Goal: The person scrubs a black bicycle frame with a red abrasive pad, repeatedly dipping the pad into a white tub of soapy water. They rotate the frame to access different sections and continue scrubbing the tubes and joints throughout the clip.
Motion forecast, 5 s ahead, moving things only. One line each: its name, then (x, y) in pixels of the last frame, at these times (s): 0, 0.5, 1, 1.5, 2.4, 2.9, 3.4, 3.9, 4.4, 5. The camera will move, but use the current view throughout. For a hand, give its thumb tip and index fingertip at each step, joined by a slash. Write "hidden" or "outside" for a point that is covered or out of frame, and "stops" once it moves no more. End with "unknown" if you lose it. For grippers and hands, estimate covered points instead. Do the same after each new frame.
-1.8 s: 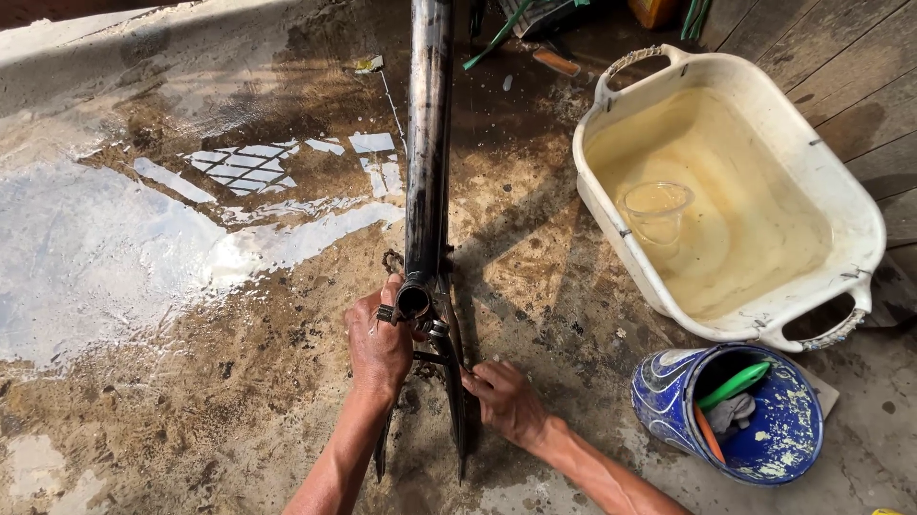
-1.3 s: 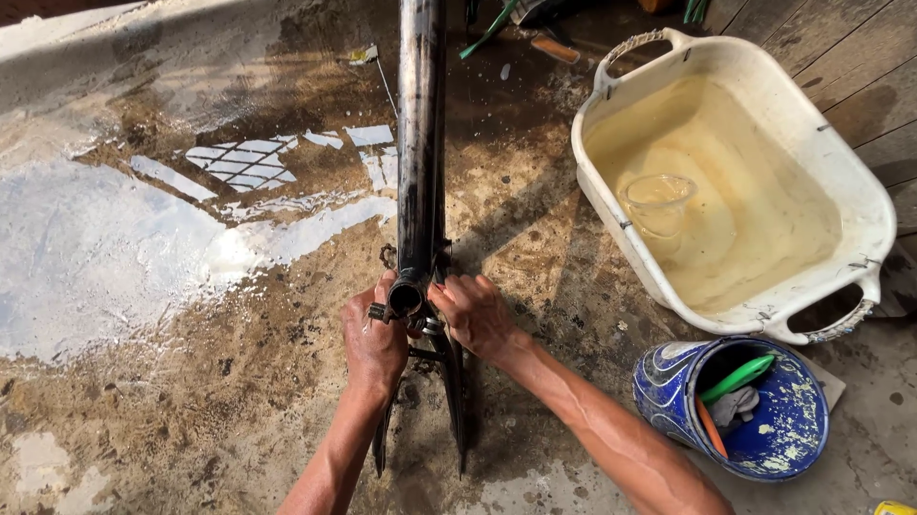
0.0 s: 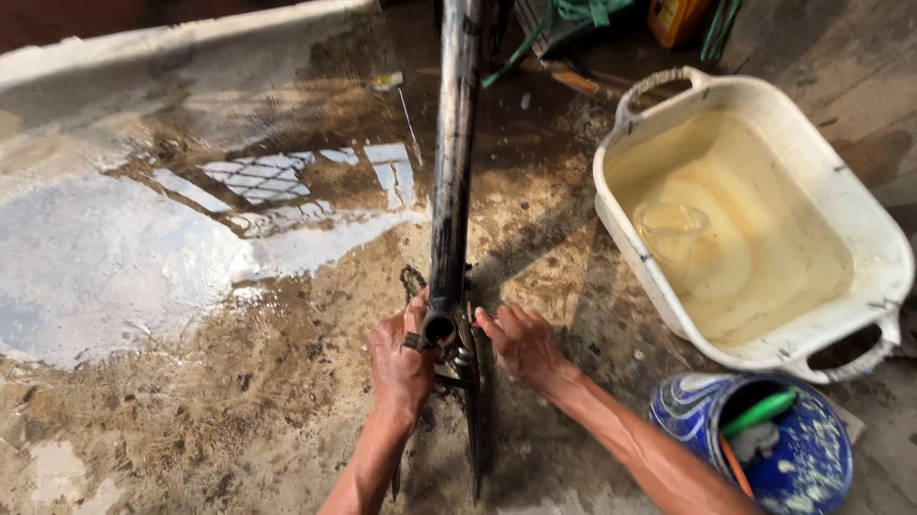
left hand: (409, 296)/(431, 286) (409, 297)/(434, 304) (409, 297)/(439, 321) (411, 295)/(441, 308) (416, 291)/(443, 326) (417, 293)/(445, 326) (416, 290)/(443, 327) (415, 294)/(442, 331) (413, 294)/(442, 321) (409, 298)/(439, 331)
right hand: (496, 320)/(482, 309) (478, 319)/(456, 305) (471, 328)/(448, 311) (451, 334)/(448, 323) (447, 343)/(450, 360) (441, 368)/(447, 383) (437, 363)/(441, 378) (444, 352)/(439, 361) (440, 361)/(438, 346) (477, 327)/(461, 320)

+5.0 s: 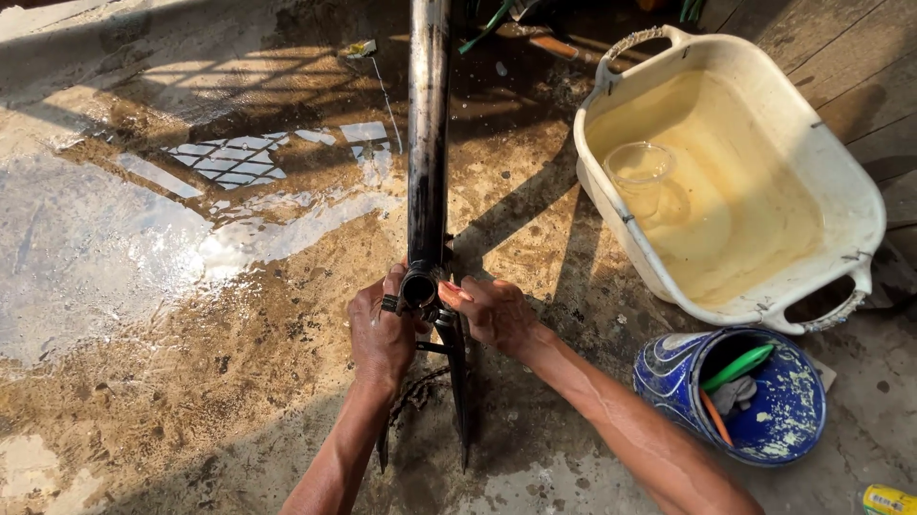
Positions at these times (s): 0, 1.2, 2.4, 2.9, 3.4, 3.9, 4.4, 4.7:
black bicycle frame: (424, 233) (429, 235) (450, 217) (463, 129) (471, 136) (463, 136) (461, 141) (455, 154)
red scrubbing tool: (456, 290) hidden (486, 236) (470, 242) (472, 237) (452, 255) (446, 255) (439, 258)
left hand: (390, 269)/(422, 303) (391, 264)/(424, 298) (403, 282)/(432, 309) (435, 284)/(452, 315) (457, 286)/(470, 308) (444, 284)/(461, 310) (436, 285)/(457, 304) (427, 287)/(449, 301)
right hand: (461, 299)/(444, 293) (437, 334)/(435, 332) (489, 249)/(475, 246) (488, 246)/(465, 240) (485, 245)/(466, 232) (486, 304)/(473, 275) (458, 295)/(446, 261) (442, 301)/(432, 261)

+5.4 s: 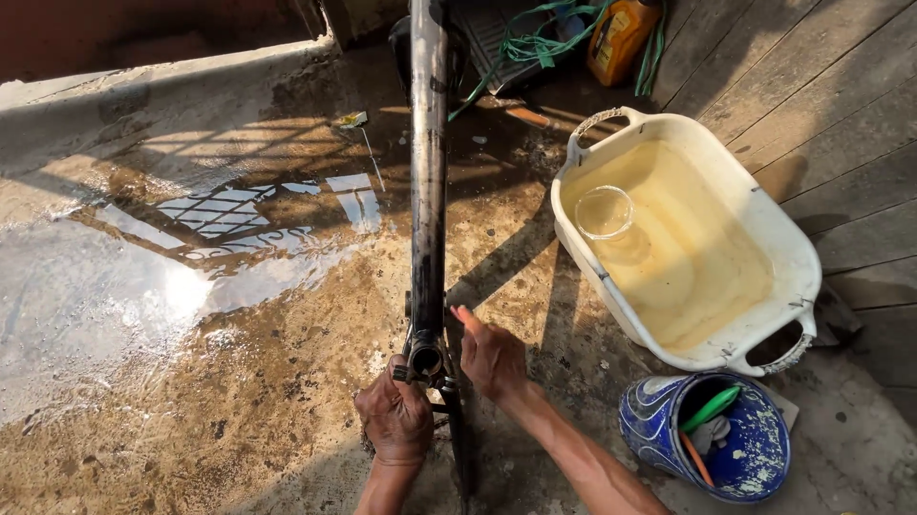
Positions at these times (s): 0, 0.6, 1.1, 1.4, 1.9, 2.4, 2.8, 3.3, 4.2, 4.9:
black bicycle frame: (427, 279) (417, 284) (418, 286) (416, 286) (413, 291) (413, 295) (408, 294) (404, 294) (412, 299) (410, 301)
red scrubbing tool: (456, 310) (445, 297) (441, 314) (442, 335) (442, 384) (438, 376) (438, 377) (448, 422) (458, 450) (447, 386)
left hand: (403, 364)/(414, 382) (398, 369)/(405, 364) (397, 369)/(402, 363) (395, 360)/(407, 378) (391, 358)/(405, 386) (393, 359)/(406, 371) (390, 361)/(397, 388) (383, 364)/(388, 396) (393, 357)/(399, 386) (395, 358)/(398, 384)
right hand: (467, 332)/(460, 309) (448, 320)/(446, 292) (453, 338)/(438, 307) (455, 341)/(436, 335) (466, 378)/(433, 383) (468, 384)/(432, 388) (468, 387)/(434, 389) (469, 421)/(436, 420) (470, 436)/(440, 447) (461, 389)/(436, 389)

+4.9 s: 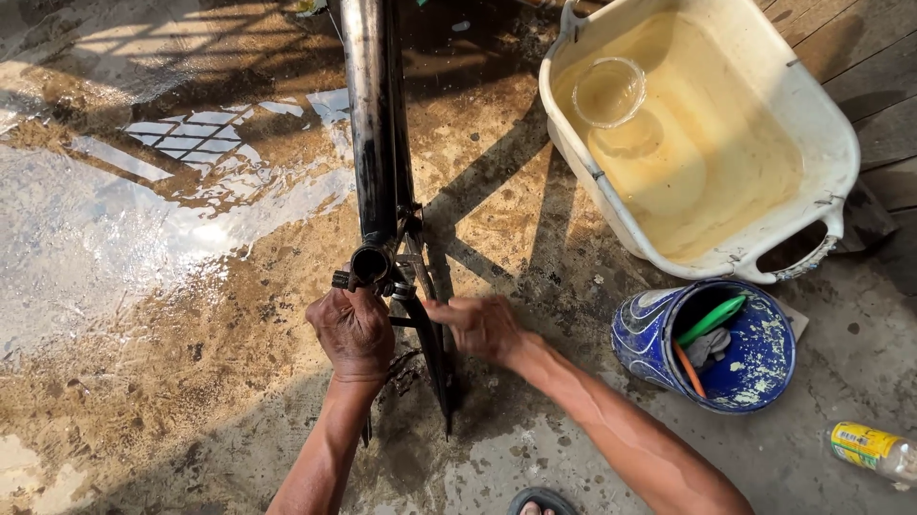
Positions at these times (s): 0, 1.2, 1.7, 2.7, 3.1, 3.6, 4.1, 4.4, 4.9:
black bicycle frame: (380, 212) (402, 213) (396, 211) stops
left hand: (363, 273)/(373, 302) (378, 266)/(387, 275) (364, 264)/(385, 288) (363, 258)/(389, 294) (366, 258)/(388, 298) (358, 268)/(377, 278) (360, 261)/(381, 292) (371, 264)/(380, 281) (366, 267)/(377, 277)
right hand: (447, 309)/(422, 309) (404, 335)/(400, 340) (393, 358)/(406, 359) (400, 339)/(421, 338) (393, 363)/(415, 364) (397, 311)/(412, 333) (392, 359)/(412, 356) (387, 354)/(403, 358) (388, 344)/(401, 351)

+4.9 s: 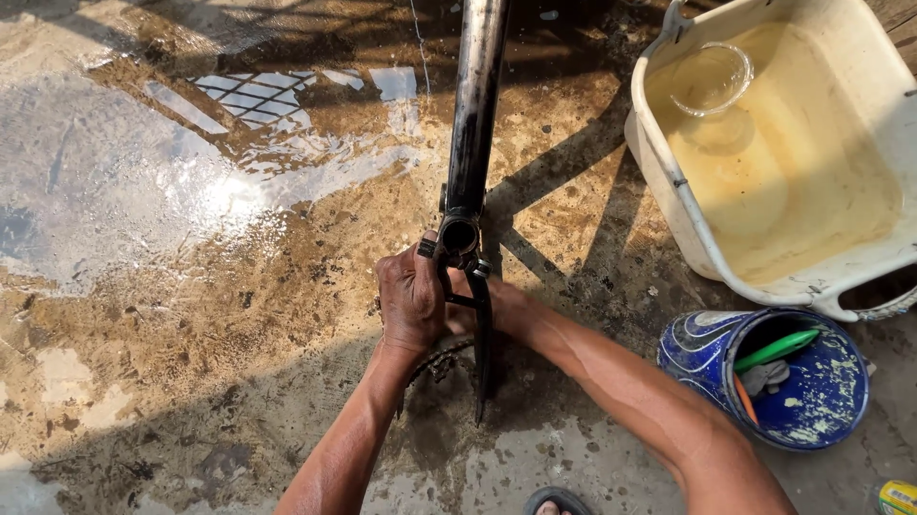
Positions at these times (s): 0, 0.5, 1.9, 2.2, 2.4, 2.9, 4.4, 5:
black bicycle frame: (464, 192) (465, 192) (461, 191) (460, 192) (454, 191) (450, 192) (434, 195) (422, 190)
red scrubbing tool: hidden hidden hidden (473, 351) (481, 276) (479, 274) (463, 250) (477, 244)
left hand: (431, 243)/(436, 256) (429, 237)/(438, 283) (424, 236)/(441, 282) (420, 239)/(433, 283) (417, 245)/(429, 287) (420, 254)/(428, 282) (399, 274)/(416, 253) (372, 286)/(392, 261)
right hand: (432, 323)/(443, 332) (438, 303)/(456, 314) (471, 256)/(482, 253) (496, 337)/(471, 342) (494, 280)/(468, 283) (484, 284)/(470, 282) (474, 261)/(448, 248) (490, 260)/(471, 242)

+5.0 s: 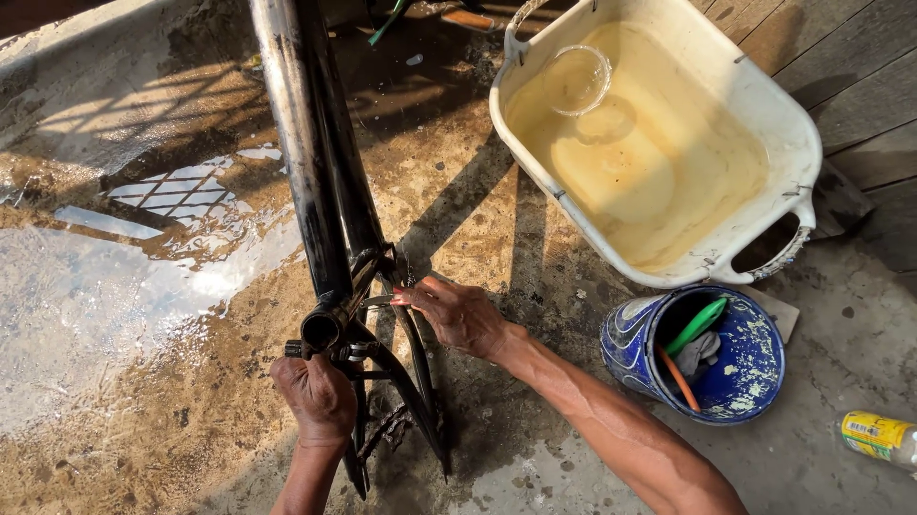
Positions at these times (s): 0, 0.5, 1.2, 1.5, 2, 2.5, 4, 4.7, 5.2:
black bicycle frame: (335, 255) (333, 261) (334, 254) (336, 249) (342, 245) (358, 218) (395, 211) (404, 223) (392, 222)
red scrubbing tool: (403, 293) (403, 302) (378, 289) (379, 287) (384, 281) (436, 324) (469, 352) stops
clear plastic cup: (577, 83) (577, 83) (577, 83) (577, 83) (577, 83) (577, 83) (445, 228) (541, 333) (499, 400)
left hand: (311, 363)/(321, 335) (307, 382)/(321, 346) (314, 369)/(325, 341) (317, 350)/(327, 331) (328, 322)/(351, 362) (350, 320)/(362, 329) (368, 248)/(368, 242) (349, 345)/(361, 337) (435, 416)/(415, 392)
right hand: (421, 304)/(395, 293) (416, 304)/(381, 303) (380, 303)/(369, 292) (390, 308)/(375, 292) (385, 315)/(388, 268) (449, 323)/(444, 321) (492, 254)/(488, 241) (579, 367)/(571, 357) (528, 437)/(521, 420)

